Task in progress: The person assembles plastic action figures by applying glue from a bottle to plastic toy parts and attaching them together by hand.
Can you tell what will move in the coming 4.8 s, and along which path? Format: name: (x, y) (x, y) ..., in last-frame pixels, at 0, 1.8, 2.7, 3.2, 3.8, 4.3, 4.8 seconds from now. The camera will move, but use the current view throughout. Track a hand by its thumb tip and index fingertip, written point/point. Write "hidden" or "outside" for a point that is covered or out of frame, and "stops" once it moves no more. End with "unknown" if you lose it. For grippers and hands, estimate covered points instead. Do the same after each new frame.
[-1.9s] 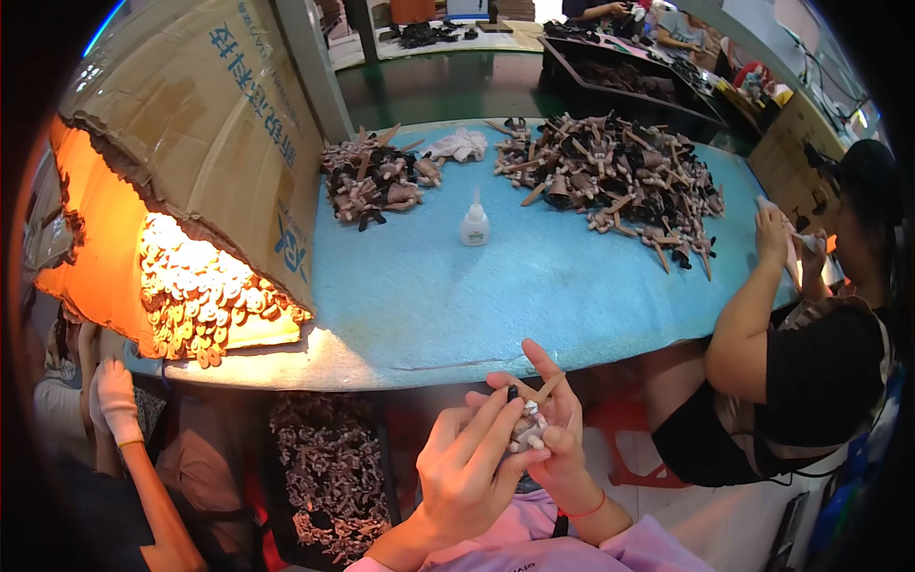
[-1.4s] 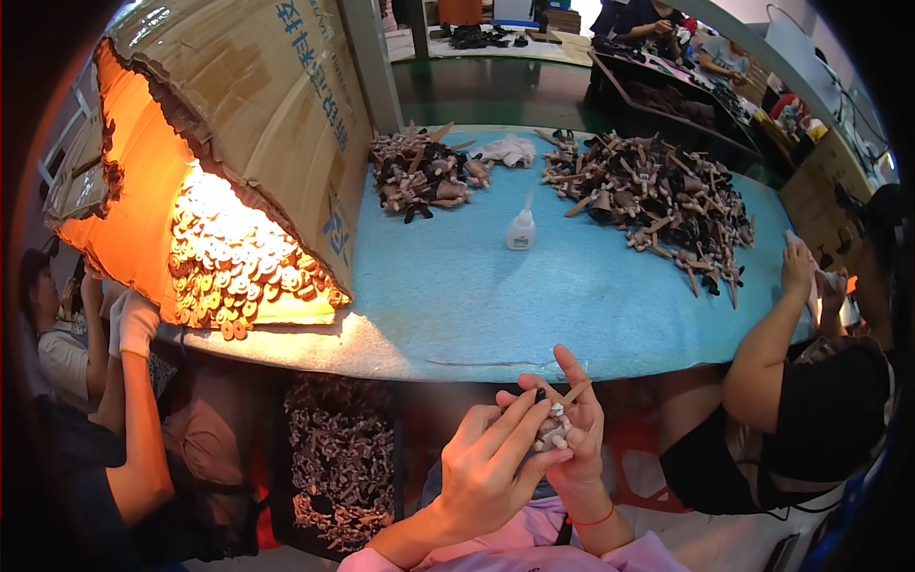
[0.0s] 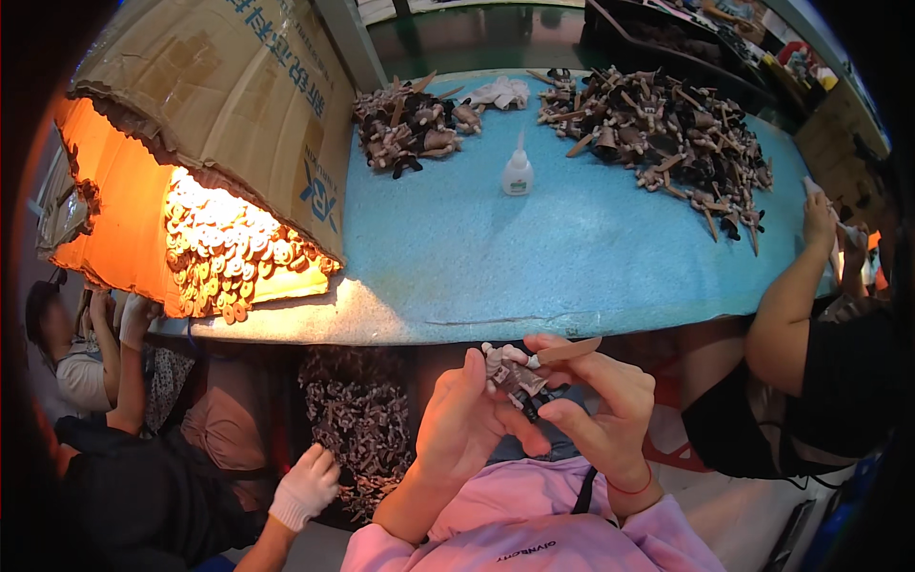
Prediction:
brown action figure with sword: (516, 376) (394, 190) stops
brown action figure with sword: hidden hidden hidden (657, 140) (539, 341) (478, 360) (457, 364)
white glue bottle: (518, 174) (518, 174) (518, 174) (518, 174) (518, 174) (524, 171) (609, 321)
left hand: (450, 353)/(525, 368) (381, 202)/(397, 201) (514, 372)/(526, 344) (515, 382)/(529, 360) (542, 347)/(544, 321) (468, 373)/(481, 352) (467, 382)/(448, 355)
right hand: (527, 408)/(545, 348) (548, 367)/(554, 318) (670, 176)/(666, 157) (678, 153)/(671, 134) (574, 314)/(550, 289) (518, 193)/(532, 163) (590, 344)/(606, 308)

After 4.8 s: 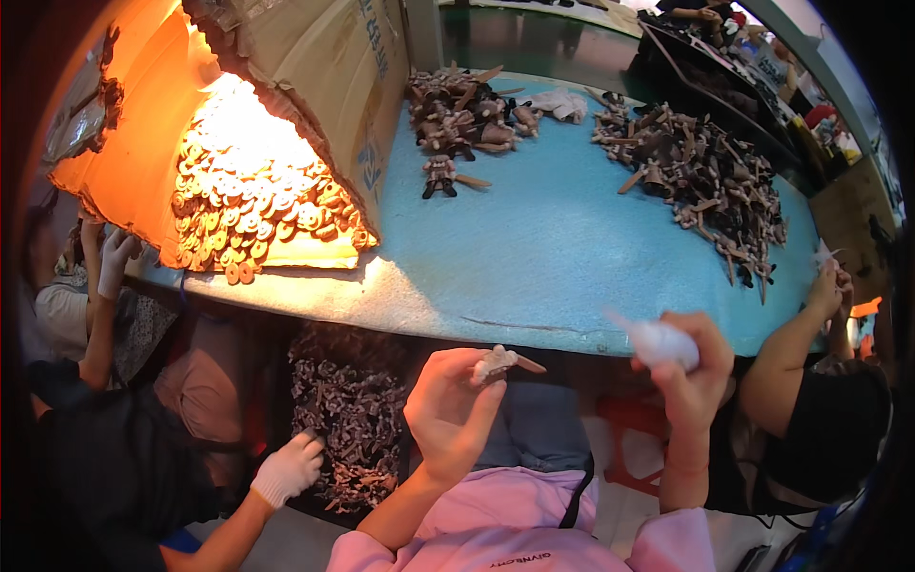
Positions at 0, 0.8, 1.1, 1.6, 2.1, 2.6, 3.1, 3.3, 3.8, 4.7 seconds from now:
brown action figure with sword: (493, 366) (475, 387) (474, 385) (475, 387) (467, 394) (470, 398) stops
white glue bottle: (661, 345) (618, 455) (613, 453) (608, 456) (626, 442) (621, 449) (628, 453) (626, 452) (632, 456) (612, 461)
left hand: (499, 386)/(487, 356) (475, 393)/(456, 383) (475, 393)/(456, 383) (473, 392)/(457, 385) (480, 390)/(453, 383) (481, 400)/(454, 395) (487, 403)/(454, 392) stops
right hand: (637, 364)/(652, 332) (578, 470)/(614, 440) (571, 470)/(609, 439) (567, 477)/(608, 438) (583, 464)/(617, 431) (583, 484)/(619, 442) (580, 478)/(616, 443) (580, 474)/(617, 438) (582, 480)/(622, 445) (571, 500)/(611, 449)

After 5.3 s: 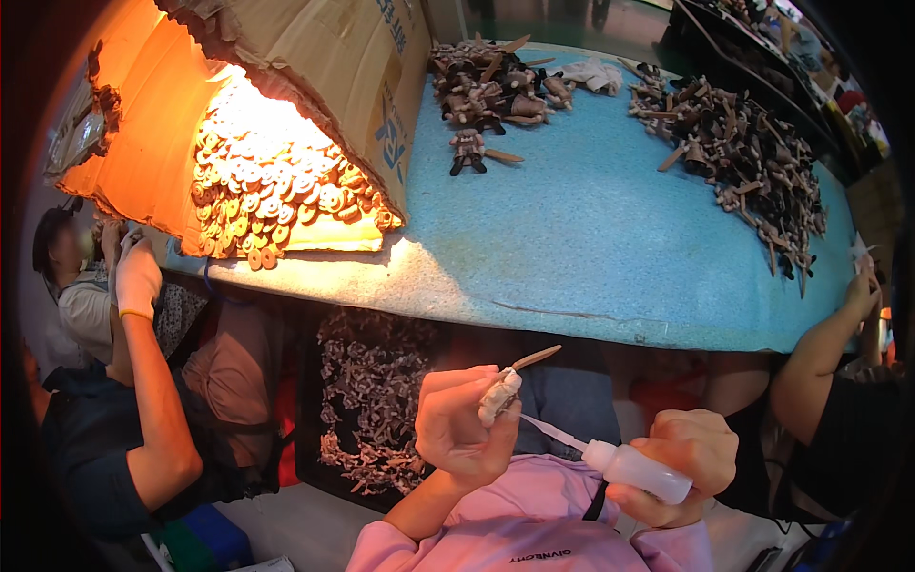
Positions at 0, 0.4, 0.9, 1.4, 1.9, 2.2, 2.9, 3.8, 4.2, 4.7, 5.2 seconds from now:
brown action figure with sword: (499, 396) (493, 395) (494, 396) (486, 379) (426, 386) (383, 404) (346, 421) (367, 410) (478, 376) (559, 351) (555, 348)
white glue bottle: (639, 470) (640, 472) (655, 457) (684, 258) (653, 173) stops
small plastic collar ring: hidden hidden hidden hidden hidden hidden hidden (398, 279) (593, 346) (604, 368) (588, 364)
left hand: (512, 402)/(484, 381) (510, 403)/(482, 382) (508, 405)/(480, 387) (496, 397)/(477, 369) (440, 399)/(416, 381) (400, 414)/(375, 399) (358, 434)/(337, 421) (378, 420)/(353, 405) (490, 387)/(468, 367) (558, 354)/(545, 344) (557, 350)/(547, 343)
right hand: (593, 491)/(632, 455) (593, 488)/(635, 452) (624, 489)/(662, 437) (674, 270)/(676, 243) (668, 205)/(676, 177) (412, 271)/(387, 265) (328, 120)/(338, 123) (394, 283)/(384, 278) (604, 339)/(590, 338) (618, 374)/(602, 348) (600, 365)/(593, 338)

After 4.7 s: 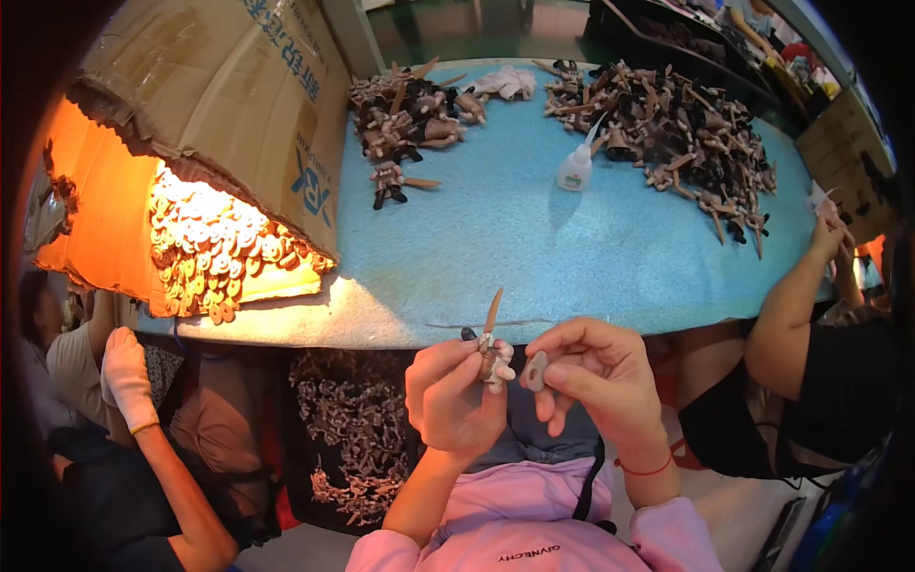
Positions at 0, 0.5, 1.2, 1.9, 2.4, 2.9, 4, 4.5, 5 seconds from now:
brown action figure with sword: (492, 360) (489, 358) (491, 366) (499, 362) (504, 365) (518, 379) (529, 384) (519, 382) (505, 372)
small plastic collar ring: (535, 372) (521, 370) (508, 372) (509, 379) (513, 381) (525, 396) hidden hidden hidden
left hand: (495, 363)/(474, 356) (494, 360)/(477, 355) (494, 364)/(476, 362) (496, 396)/(475, 343) (503, 390)/(479, 343) (510, 403)/(502, 352) (511, 410)/(523, 355) (501, 411)/(507, 347) (451, 373)/(521, 341)
right hand: (550, 375)/(530, 352) (532, 369)/(523, 343) (519, 372)/(533, 344) (519, 382)/(544, 369) (522, 387)/(546, 376) (547, 394)/(554, 333) (544, 402)/(540, 302) (554, 399)/(550, 287) (564, 377)/(578, 321)

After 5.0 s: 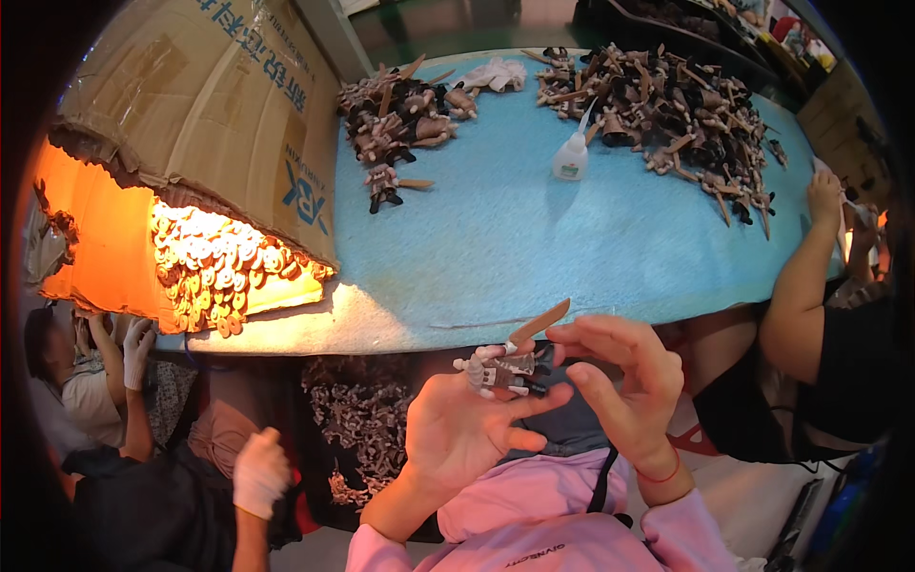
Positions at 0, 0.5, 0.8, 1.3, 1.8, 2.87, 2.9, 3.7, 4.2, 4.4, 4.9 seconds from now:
brown action figure with sword: (506, 372) (509, 372) (514, 371) (520, 382) (524, 382) (539, 393) (542, 392) (533, 376) (539, 373) (542, 375) (555, 385)
left hand: (453, 375)/(522, 339) (456, 369)/(526, 345) (452, 386)/(437, 362) (487, 386)/(488, 360) (485, 395)/(494, 364) (507, 409)/(511, 385) (510, 407)/(515, 385) (487, 381)/(514, 366) (501, 369)/(521, 359) (505, 379)/(521, 356) (532, 408)/(560, 377)
right hand: (566, 374)/(577, 317) (534, 386)/(542, 354) (535, 396)/(552, 366) (537, 406)/(553, 372) (539, 406)/(551, 372) (547, 415)/(558, 388) (547, 414)/(560, 388) (553, 383)/(564, 368) (558, 370)/(562, 364) (561, 379)/(571, 365) (565, 400)/(574, 373)

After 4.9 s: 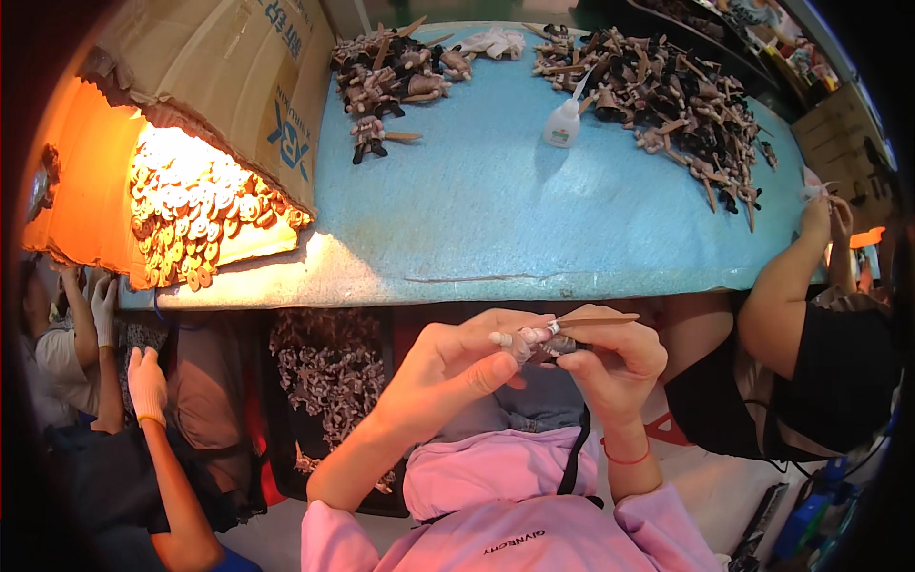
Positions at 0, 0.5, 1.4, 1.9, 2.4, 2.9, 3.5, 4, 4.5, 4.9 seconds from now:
brown action figure with sword: (538, 342) (515, 347) (523, 343) (541, 338) (557, 327) (550, 333) (556, 333) (558, 353) (553, 369) (537, 352)
left hand: (513, 363)/(542, 335) (522, 378)/(514, 316) (519, 380)/(513, 318) (534, 377)/(525, 321) (544, 367)/(529, 311) (541, 371)/(521, 317) (548, 373)/(532, 315) (545, 388)/(539, 334) (541, 387)/(546, 342) (539, 375)/(531, 326)
right hand: (547, 361)/(558, 331) (520, 379)/(534, 301) (537, 368)/(510, 303) (563, 356)/(533, 297) (582, 322)/(548, 288) (560, 331)/(536, 298) (579, 320)/(547, 291) (577, 364)/(542, 311) (559, 376)/(527, 323) (557, 366)/(525, 316)

